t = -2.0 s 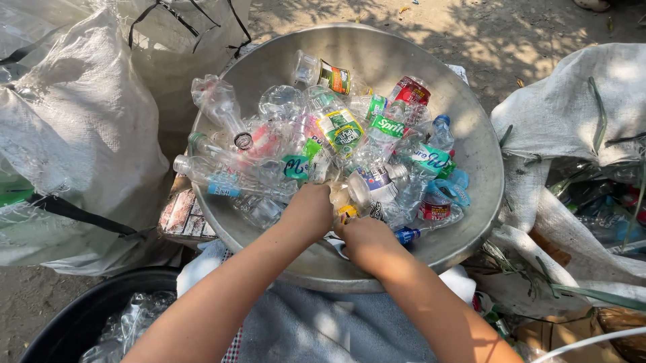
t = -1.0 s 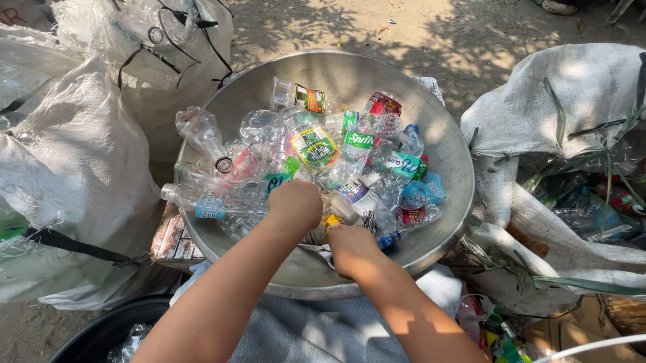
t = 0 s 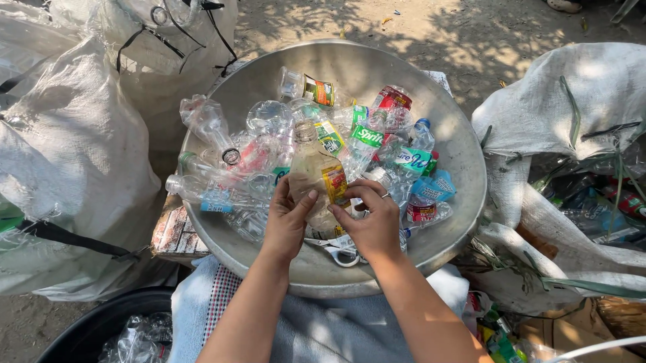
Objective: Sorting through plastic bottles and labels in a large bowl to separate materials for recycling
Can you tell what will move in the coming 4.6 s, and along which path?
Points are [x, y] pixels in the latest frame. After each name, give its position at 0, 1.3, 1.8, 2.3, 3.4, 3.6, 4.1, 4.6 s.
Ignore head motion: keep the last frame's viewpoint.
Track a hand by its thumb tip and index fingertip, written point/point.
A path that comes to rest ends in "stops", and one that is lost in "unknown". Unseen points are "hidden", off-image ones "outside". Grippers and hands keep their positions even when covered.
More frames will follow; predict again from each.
flattened brownish plastic bottle with yellow label: [316, 176] [309, 185] [330, 182] [320, 182] [322, 187] [322, 189] [321, 192] [317, 183]
left hand: [313, 192]/[303, 173] [304, 196]/[307, 178] [294, 186]/[326, 194] [332, 215]/[327, 203] [328, 216]/[326, 209] [329, 217]/[327, 210] [327, 215]/[325, 211] [326, 211]/[317, 212]
right hand: [333, 204]/[346, 195] [354, 201]/[361, 172] [353, 195]/[352, 180] [338, 202]/[346, 200] [337, 204]/[349, 198] [337, 203]/[350, 198] [334, 209]/[348, 195] [341, 204]/[339, 196]

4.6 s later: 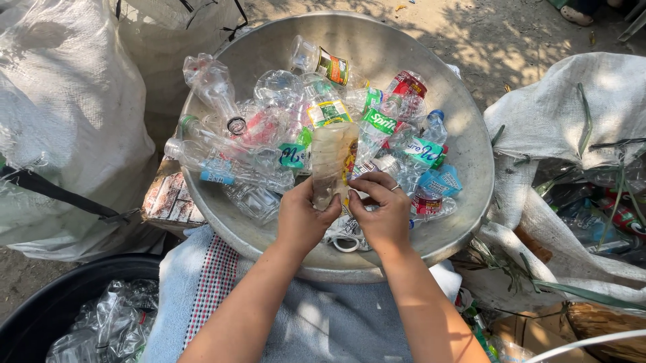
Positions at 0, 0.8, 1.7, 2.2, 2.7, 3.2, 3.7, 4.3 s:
flattened brownish plastic bottle with yellow label: [333, 166] [346, 169] [330, 167] [325, 171] [334, 175] [324, 191] [329, 193] [338, 192]
left hand: [337, 197]/[327, 198] [343, 203]/[332, 204] [331, 192]/[321, 170] [323, 189]/[312, 169] [336, 197]/[322, 173] [316, 175]/[299, 153] [332, 188]/[309, 164] [349, 202]/[332, 176]
right hand: [352, 192]/[351, 183] [359, 190]/[357, 189] [373, 177]/[372, 179] [365, 179]/[369, 181] [351, 189]/[363, 168] [349, 188]/[350, 173] [349, 185]/[358, 176] [358, 189]/[366, 183]

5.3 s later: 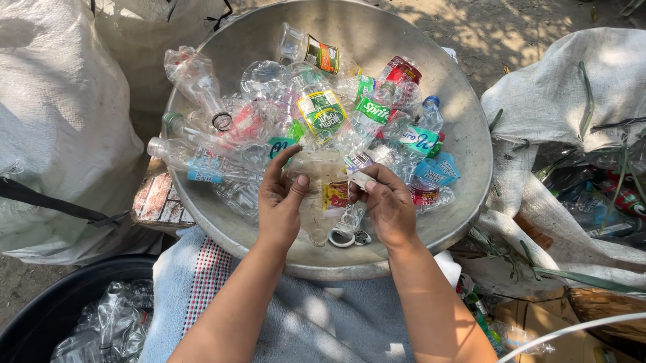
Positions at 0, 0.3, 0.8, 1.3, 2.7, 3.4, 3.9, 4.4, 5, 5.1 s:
flattened brownish plastic bottle with yellow label: [319, 190] [319, 190] [312, 187] [327, 181] [322, 196] [321, 194] [315, 191] [325, 179] stops
left hand: [304, 177]/[295, 149] [308, 176]/[299, 147] [297, 173]/[284, 145] [338, 189]/[314, 165] [318, 176]/[299, 146] [323, 179]/[303, 148] [310, 171]/[291, 144] [337, 190]/[309, 169] [335, 195]/[312, 178] [329, 193]/[307, 177]
right hand: [368, 180]/[358, 180] [346, 187]/[351, 177] [361, 175]/[363, 169] [337, 186]/[353, 166] [338, 181]/[335, 182] [344, 177]/[338, 182] [348, 174]/[342, 180] [344, 175]/[349, 173] [354, 178]/[357, 181] [357, 179]/[358, 181]

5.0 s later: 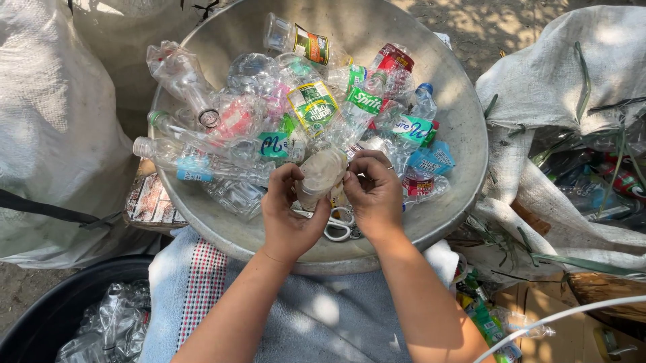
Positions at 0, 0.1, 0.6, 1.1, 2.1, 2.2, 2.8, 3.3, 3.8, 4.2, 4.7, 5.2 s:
flattened brownish plastic bottle with yellow label: [320, 176] [317, 175] [290, 176] [326, 153] [341, 145] [349, 148] [372, 157] [372, 158] [370, 158] [368, 155] [373, 159] [360, 151]
left hand: [326, 191]/[301, 175] [319, 190]/[295, 175] [298, 181]/[275, 159] [305, 193]/[334, 184] [341, 198]/[318, 159] [344, 200]/[318, 163] [348, 203]/[332, 174] [347, 206]/[334, 176] [348, 206]/[334, 178] [346, 203]/[332, 176] [348, 203]/[337, 177] [354, 205]/[333, 182]
right hand: [346, 173]/[349, 176] [348, 174]/[350, 176] [362, 166]/[366, 165] [360, 173]/[352, 170] [360, 168]/[357, 162] [361, 166]/[367, 153] [369, 160]/[373, 154] [369, 162]/[382, 154] [377, 165]/[381, 154] [363, 163]/[365, 163] [366, 160]/[368, 165] [374, 162]/[375, 162]

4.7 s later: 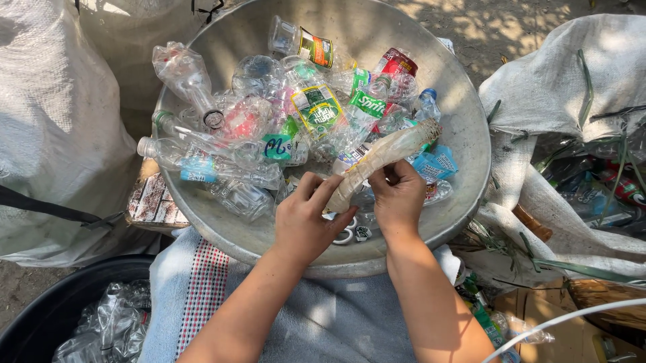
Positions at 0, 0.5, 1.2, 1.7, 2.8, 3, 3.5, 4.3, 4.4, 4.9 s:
flattened brownish plastic bottle with yellow label: [378, 161] [365, 153] [353, 159] [338, 159] [316, 144] [318, 146] [362, 162] [377, 172] [376, 170] [357, 159]
left hand: [351, 205]/[341, 179] [358, 207]/[337, 184] [326, 195]/[331, 191] [312, 191]/[318, 175] [301, 174]/[297, 166] [312, 178]/[300, 165] [345, 198]/[332, 170] [350, 208]/[342, 171] [350, 206]/[342, 173] [330, 189]/[326, 173]
right hand: [370, 162]/[372, 167] [378, 165]/[379, 165] [399, 162]/[392, 157] [390, 160]/[383, 152] [364, 166]/[366, 175] [361, 169]/[370, 156] [355, 170]/[370, 155] [365, 170]/[370, 162] [365, 169]/[369, 161] [364, 177]/[366, 172]

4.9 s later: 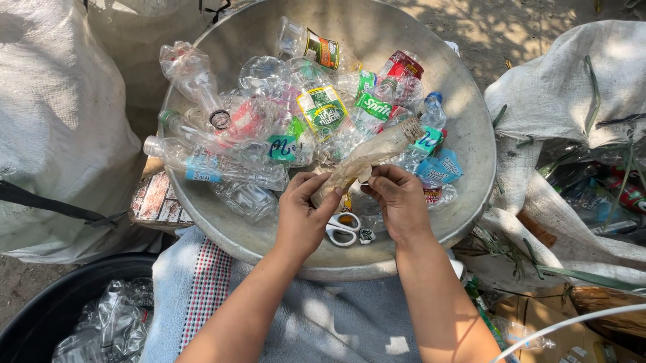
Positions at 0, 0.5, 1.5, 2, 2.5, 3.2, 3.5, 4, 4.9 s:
flattened brownish plastic bottle with yellow label: [363, 161] [362, 161] [309, 157] [338, 149] [363, 159] [358, 159] [326, 143] [329, 153] [342, 152]
left hand: [336, 191]/[332, 175] [336, 184]/[327, 174] [297, 171]/[313, 195] [327, 186]/[325, 176] [343, 210]/[336, 190] [342, 207]/[337, 192] [305, 182]/[317, 171] [325, 194]/[325, 176] [334, 190]/[330, 180]
right hand: [370, 179]/[372, 174] [362, 175]/[368, 176] [357, 178]/[363, 179] [354, 181]/[360, 175] [357, 178]/[365, 179] [361, 178]/[371, 169] [376, 171]/[383, 169] [348, 188]/[360, 172] [347, 186]/[362, 168]

